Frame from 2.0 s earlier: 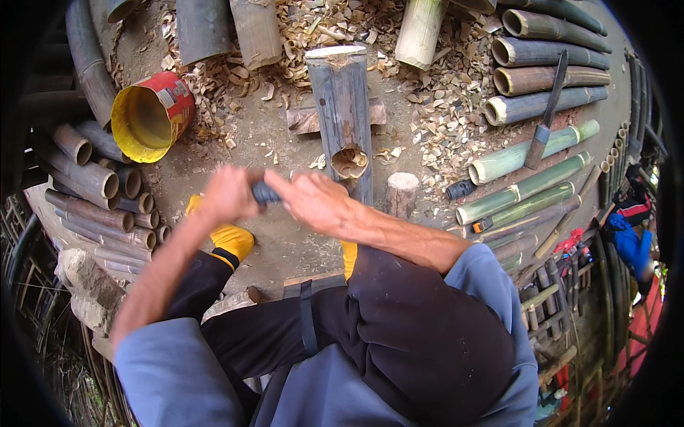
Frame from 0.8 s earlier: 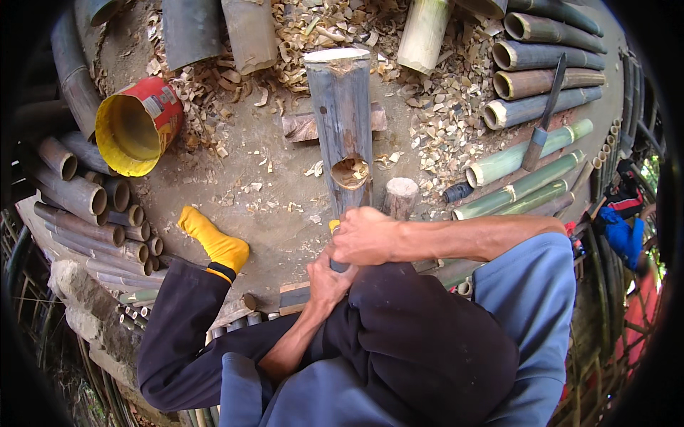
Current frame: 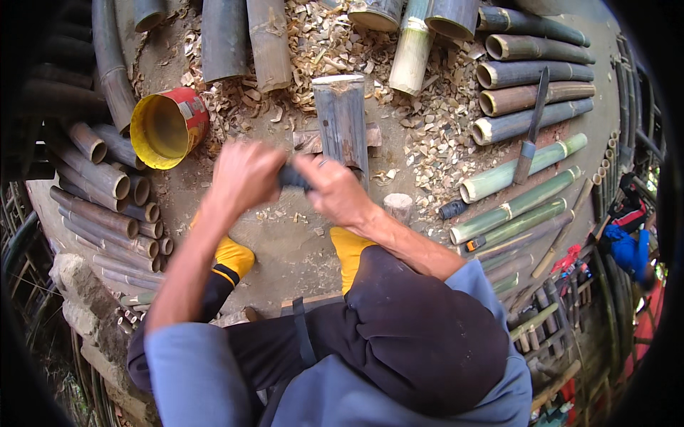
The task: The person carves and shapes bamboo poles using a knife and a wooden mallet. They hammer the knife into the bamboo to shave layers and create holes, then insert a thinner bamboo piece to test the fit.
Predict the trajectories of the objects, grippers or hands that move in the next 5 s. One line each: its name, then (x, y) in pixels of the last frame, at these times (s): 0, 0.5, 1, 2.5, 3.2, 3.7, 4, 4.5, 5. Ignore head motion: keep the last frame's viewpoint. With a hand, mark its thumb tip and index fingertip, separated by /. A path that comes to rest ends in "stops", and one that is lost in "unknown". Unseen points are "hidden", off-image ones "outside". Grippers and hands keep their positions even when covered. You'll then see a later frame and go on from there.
curved carving knife with black wrapped handle: (296, 176) (293, 234) (280, 192) (322, 153) (394, 208) (398, 190) (372, 225) (459, 137) (446, 137)
long brown bamboo pole: (268, 41) (268, 41) (268, 41) (268, 41) (268, 41) (268, 41) (268, 41) (268, 41) outside
left hand: (278, 179)/(278, 172) (291, 245)/(283, 231) (262, 202)/(265, 187) (283, 139)/(286, 132) (387, 215)/(404, 194) (388, 181)/(402, 183) (367, 206)/(369, 217) (279, 91)/(279, 94) (291, 130)/(301, 132)
right hand: (308, 190)/(297, 168) (304, 230)/(289, 224) (303, 200)/(281, 178) (317, 162)/(323, 150) (426, 212)/(402, 185) (425, 199)/(390, 185) (372, 243)/(367, 212) (443, 154)/(459, 147) (332, 112)/(323, 95)

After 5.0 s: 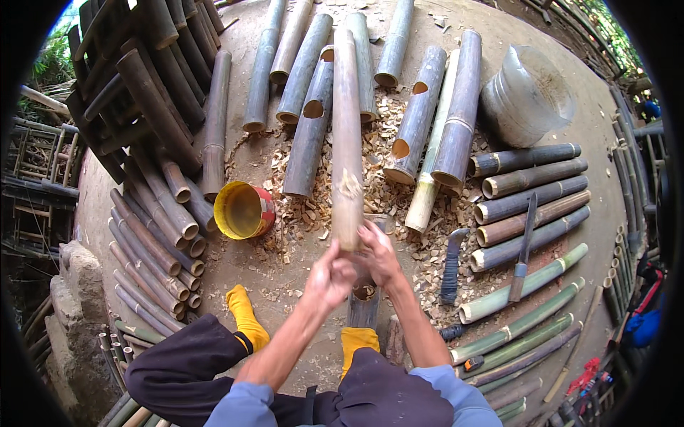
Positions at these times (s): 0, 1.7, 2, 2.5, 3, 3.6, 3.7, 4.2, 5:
curved carving knife with black wrapped handle: (451, 265) (451, 265) (451, 265) (451, 265) (451, 265) (462, 255) (457, 281) (390, 322) (379, 291)
long brown bamboo pole: (346, 139) outside (462, 412) (431, 367) (501, 314) (323, 180) (322, 205) stops
left hand: (332, 241)/(338, 244) (437, 408)/(431, 370) (442, 407)/(453, 361) (397, 321)/(386, 291) (409, 357)/(414, 314) (318, 219)/(296, 196) (345, 259)/(337, 233) (387, 307)/(379, 314) (370, 285)/(380, 283)

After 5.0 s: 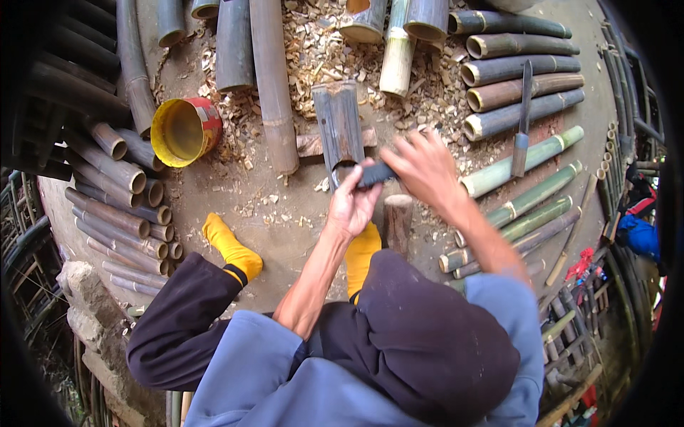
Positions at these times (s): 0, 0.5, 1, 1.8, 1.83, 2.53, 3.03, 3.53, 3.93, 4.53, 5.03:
curved carving knife with black wrapped handle: (372, 175) (388, 179) (398, 194) (389, 201) (391, 196) (291, 217) (298, 162) (282, 189) (349, 239) (418, 166) (391, 193)
left hand: (360, 169)/(371, 164) (370, 172)/(382, 167) (386, 177)/(392, 187) (421, 257)/(421, 225) (420, 252)/(417, 219) (290, 229)/(285, 217) (272, 162)/(279, 149) (267, 205)/(269, 190) (357, 270)/(350, 267) (356, 218)/(329, 191) (382, 183)/(395, 180)
right hand: (392, 169)/(394, 160) (414, 180)/(414, 168) (408, 212)/(416, 195) (402, 228)/(406, 207) (397, 228)/(404, 200) (302, 214)/(289, 206) (308, 179)/(303, 141) (297, 200)/(291, 184) (382, 227)/(383, 175) (410, 202)/(410, 169) (427, 184)/(389, 176)

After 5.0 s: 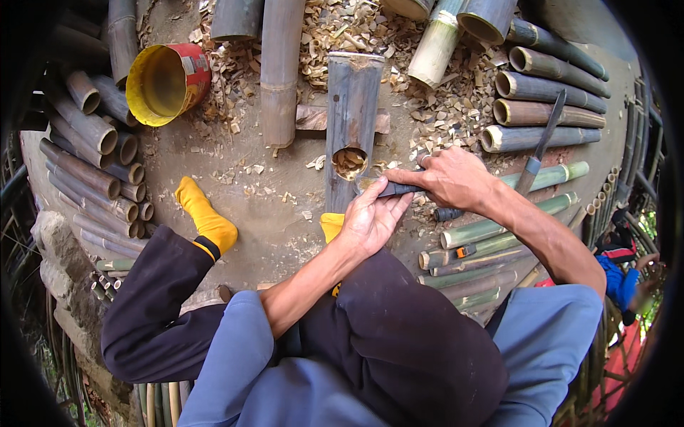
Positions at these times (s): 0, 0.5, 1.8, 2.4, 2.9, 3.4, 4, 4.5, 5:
curved carving knife with black wrapped handle: (391, 188) (368, 213) (320, 242) (459, 154) (464, 115) stops
long brown bamboo pole: (280, 64) (280, 64) (280, 64) (280, 64) outside (368, 122) (545, 335) (563, 338) (551, 330)
left hand: (383, 176)/(398, 173) (360, 188)/(367, 201) (328, 255)/(319, 247) (378, 200)/(368, 164) (303, 146)/(266, 127) (370, 89)/(380, 55) (447, 312)/(464, 299) (466, 308)/(487, 295) (466, 294)/(488, 282)
right hand: (432, 186)/(393, 169) (367, 231)/(360, 187) (332, 233)/(333, 231) (431, 165)/(440, 156) (352, 147)/(369, 113) (342, 239)/(369, 186) (417, 241)/(455, 184) (397, 238)/(392, 193) (381, 265)/(400, 220)

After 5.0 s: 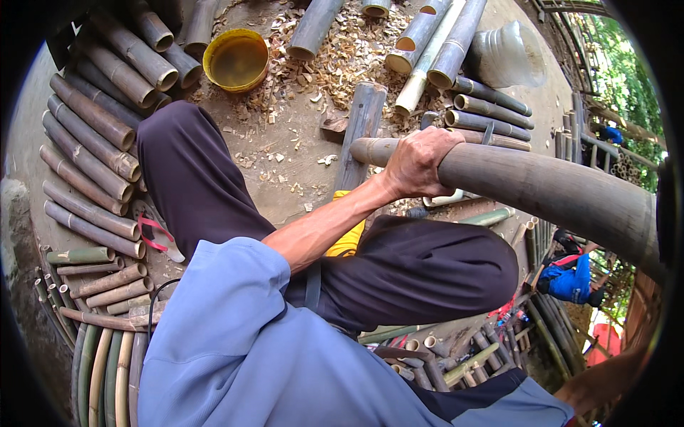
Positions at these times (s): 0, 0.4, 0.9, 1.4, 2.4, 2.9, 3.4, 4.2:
long brown bamboo pole: (518, 181) (513, 190) (504, 191) (528, 234) (488, 208) (477, 212) stops
thick grey bamboo section with a carved hole: (359, 133) (359, 133) (359, 133) (359, 133) (359, 133) (359, 133) (359, 133) (356, 182)
flat reddish wooden block: (335, 127) (335, 127) (335, 127) (335, 127) (335, 127) (335, 127) (335, 127) (357, 128)
left hand: (463, 183)/(472, 149) (416, 181)/(410, 125) (399, 173)/(400, 145) (438, 204)/(446, 174) (377, 174)/(380, 162) (357, 165)/(359, 154) (331, 163)/(322, 160) (328, 132)/(345, 115)
right hand: (408, 182)/(412, 163) (535, 197)/(509, 167) (479, 156)/(443, 148) (525, 202)/(500, 177) (435, 214)/(429, 214) (419, 231)/(430, 234) (313, 329)/(324, 322) (318, 294)/(344, 277)

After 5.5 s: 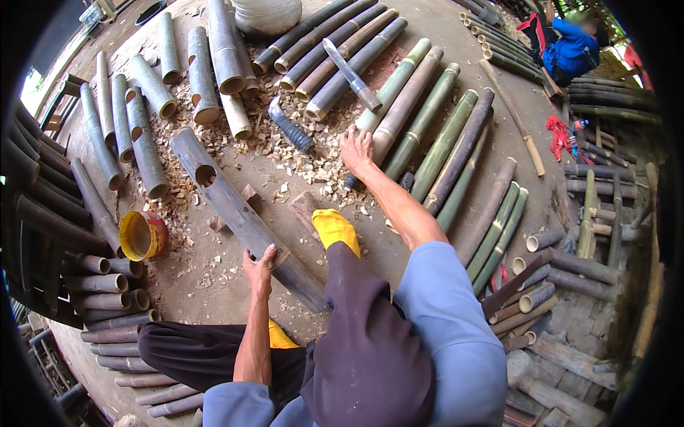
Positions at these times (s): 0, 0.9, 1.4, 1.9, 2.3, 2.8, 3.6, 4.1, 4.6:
thick grey bamboo section with a carved hole: (244, 222) (243, 226) (225, 214) stops
pale green bamboo pole: (391, 91) (446, 115) (540, 72) (219, 100) (121, 213) (143, 194) (127, 278) (155, 316) (187, 331)
long straight machete: (352, 76) (352, 76) (352, 76) (352, 76) (352, 76) (352, 76) (351, 82) (353, 102) (293, 179)
left hand: (271, 247)/(252, 246) (273, 246)/(252, 244) (277, 226)/(257, 207) (256, 257)/(221, 224) (190, 261)/(167, 240) (184, 225)/(205, 201) (204, 272)/(186, 275) (218, 286)/(192, 280) (250, 280)/(210, 269)
right hand: (342, 150)/(344, 137) (471, 173)/(481, 158) unknown

